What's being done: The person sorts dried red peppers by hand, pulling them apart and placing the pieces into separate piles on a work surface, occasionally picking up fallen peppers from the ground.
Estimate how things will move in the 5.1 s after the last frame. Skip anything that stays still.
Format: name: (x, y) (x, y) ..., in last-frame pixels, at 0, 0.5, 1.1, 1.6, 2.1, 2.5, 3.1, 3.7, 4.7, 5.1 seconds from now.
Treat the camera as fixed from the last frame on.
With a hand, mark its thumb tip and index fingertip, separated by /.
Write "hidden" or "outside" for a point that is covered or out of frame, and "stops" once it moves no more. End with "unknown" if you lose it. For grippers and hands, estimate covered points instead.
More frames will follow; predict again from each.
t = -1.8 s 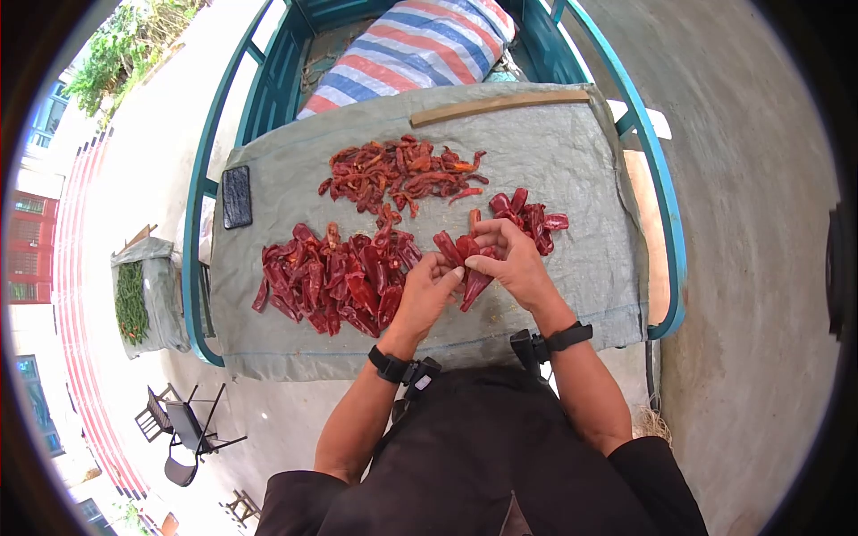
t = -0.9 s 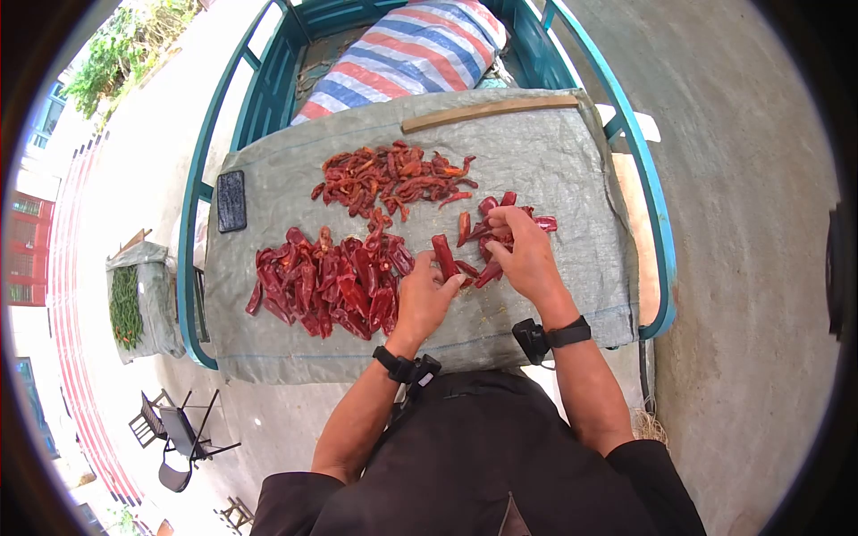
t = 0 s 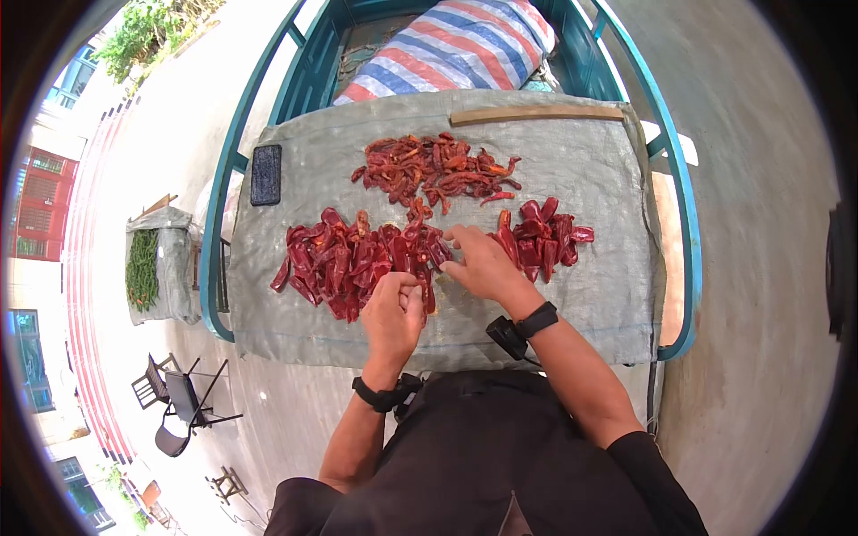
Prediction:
glossy dried red pepper: hidden (404, 271) (393, 276) (424, 264) (500, 254) (507, 252) hidden hidden hidden hidden
small dark red dried pepper: hidden (427, 260) (419, 267) (459, 259) (543, 246) (549, 243) hidden hidden hidden hidden
left hand: (417, 290)/(412, 283) (393, 297)/(379, 286) (394, 291)/(379, 273) (426, 277)/(419, 258) (496, 261)/(491, 241) (485, 263)/(477, 246) (497, 272)/(492, 257) (511, 285)/(513, 262) (502, 281)/(490, 249) (499, 287)/(491, 251)
right hand: (446, 267)/(450, 240) (422, 272)/(424, 251) (408, 289)/(411, 257) (441, 272)/(443, 260) (530, 252)/(534, 242) (530, 243)/(538, 243) (513, 250)/(523, 257) (512, 252)/(522, 255) (516, 269)/(524, 258) (518, 273)/(527, 266)

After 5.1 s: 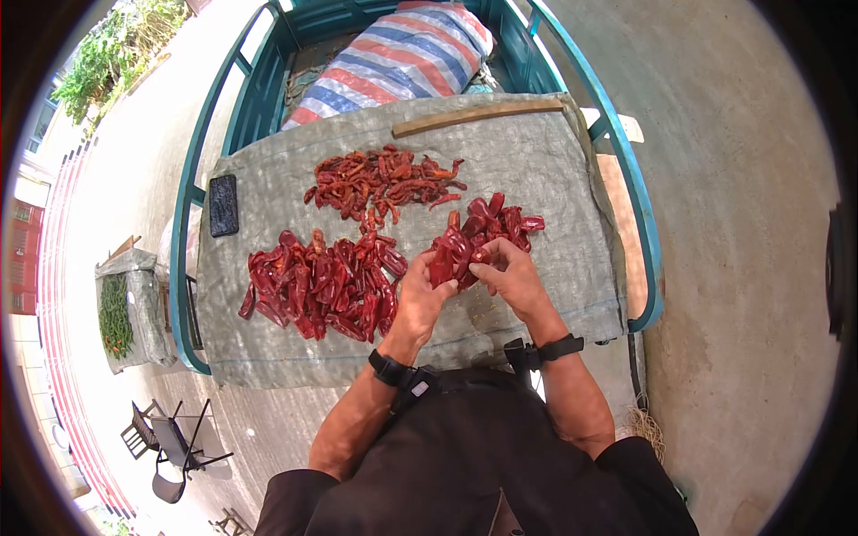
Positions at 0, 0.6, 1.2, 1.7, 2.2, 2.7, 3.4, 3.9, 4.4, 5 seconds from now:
wide dried red pepper: (442, 264) (440, 270) (426, 262) (452, 249) (449, 250) (449, 250) (449, 250) hidden hidden hidden
wrinkled dark red pepper: hidden hidden hidden hidden hidden hidden hidden (397, 254) (428, 255) (514, 229)
left hand: (456, 283)/(443, 251) (447, 279)/(441, 264) (430, 271)/(425, 256) (448, 257)/(439, 250) (438, 270)/(431, 254) (343, 269)/(340, 260) (355, 293)/(355, 287) (370, 285)/(367, 277) (423, 270)/(421, 264) (449, 259)/(441, 253)
right hand: (471, 267)/(479, 259) (476, 262)/(489, 253) (485, 239)/(497, 228) (476, 263)/(482, 259) (466, 283)/(473, 271) (429, 310)/(431, 293) (391, 254)/(391, 234) (401, 253)/(406, 245) (431, 257)/(437, 251) (501, 229)/(509, 232)

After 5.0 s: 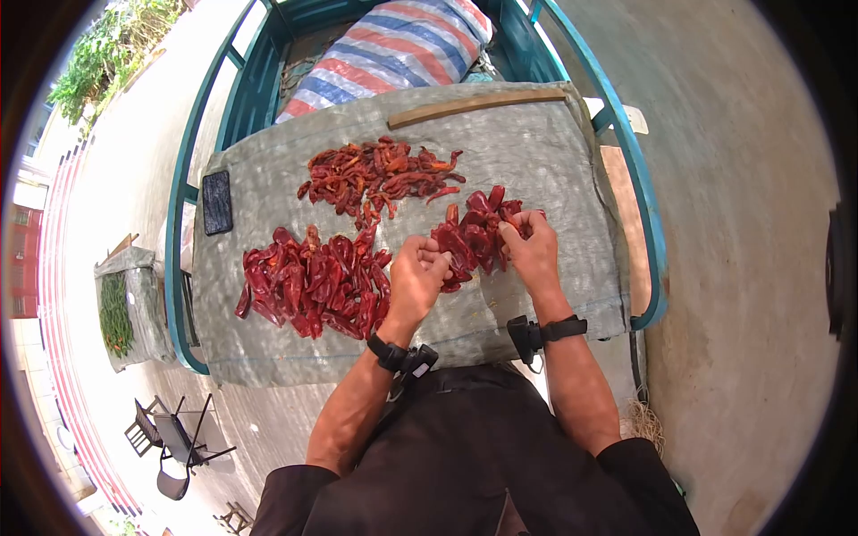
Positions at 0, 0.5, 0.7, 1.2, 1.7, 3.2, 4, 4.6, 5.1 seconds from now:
wrinkled dark red pepper: (515, 225) (490, 229) (490, 229) hidden hidden hidden hidden hidden hidden
left hand: (447, 256)/(438, 250) (440, 247)/(436, 243) (439, 246)/(435, 240) (470, 254)/(468, 241) (525, 329)/(518, 320) (502, 448)/(499, 467) (453, 353)/(435, 367) (322, 291)/(308, 309) (369, 332)/(355, 323)
right hand: (501, 225)/(509, 227) (493, 243)/(499, 240) (491, 253)/(495, 251) (495, 264)/(498, 264) (494, 276)/(498, 276) (493, 291)/(498, 290) (496, 291)/(501, 290) (418, 315)/(415, 301) (386, 313)/(381, 280)

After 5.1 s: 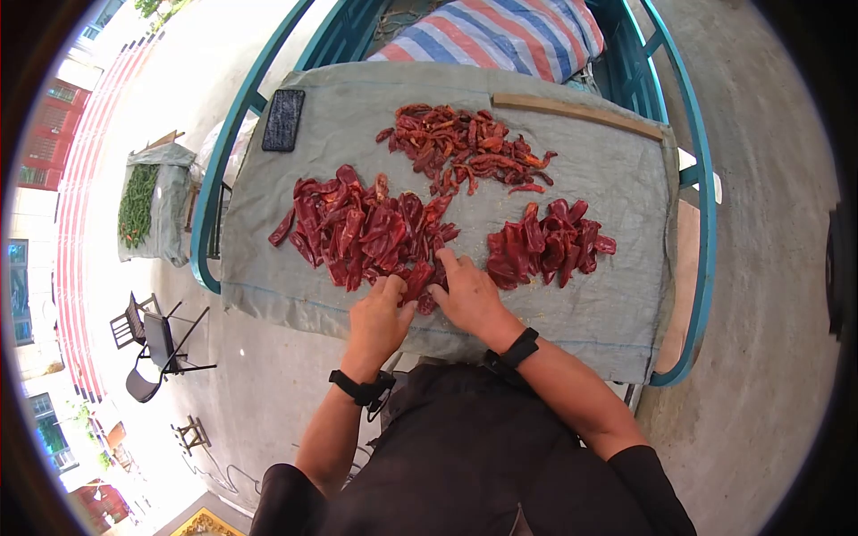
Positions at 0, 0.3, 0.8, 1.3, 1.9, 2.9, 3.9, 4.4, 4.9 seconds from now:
broad glossy red pepper: (417, 280) (417, 275) (492, 249) (548, 226) (526, 237) (514, 237) hidden hidden hidden
tapered dried red pepper: (433, 287) (442, 277) (536, 252) (562, 226) (542, 231) stops
left hand: (413, 304)/(402, 291) (408, 297)/(400, 290) (475, 264)/(462, 269) (518, 245)/(507, 240) (512, 258)/(506, 239) (442, 218)/(444, 206) (450, 257)/(446, 236) (451, 267)/(449, 239) (454, 269)/(453, 243)
right hand: (437, 290)/(443, 255) (442, 282)/(446, 251) (515, 263)/(532, 243) (554, 233)/(569, 233) (547, 255)/(558, 238) (535, 293)/(543, 281) stops

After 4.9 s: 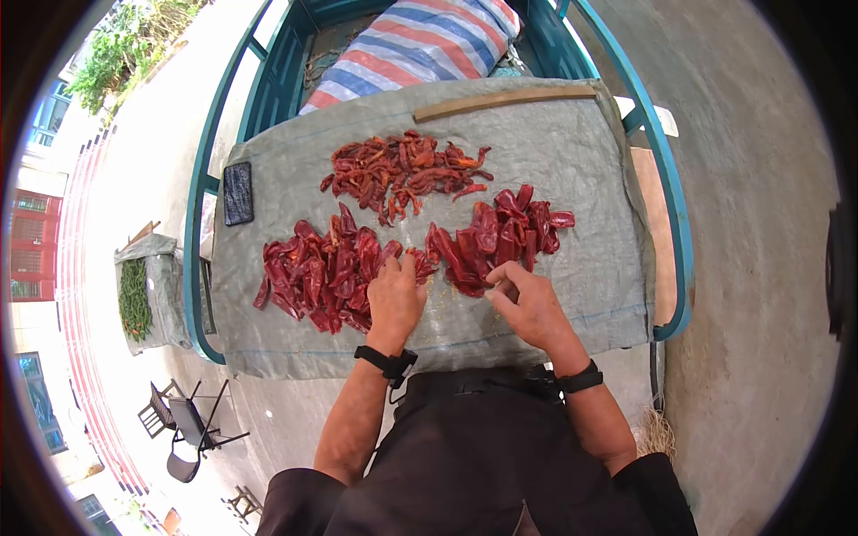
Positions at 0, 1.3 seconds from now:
crumpled dried red pepper: (421, 263) (447, 242)
left hand: (419, 288)/(410, 265) (451, 248)/(447, 235)

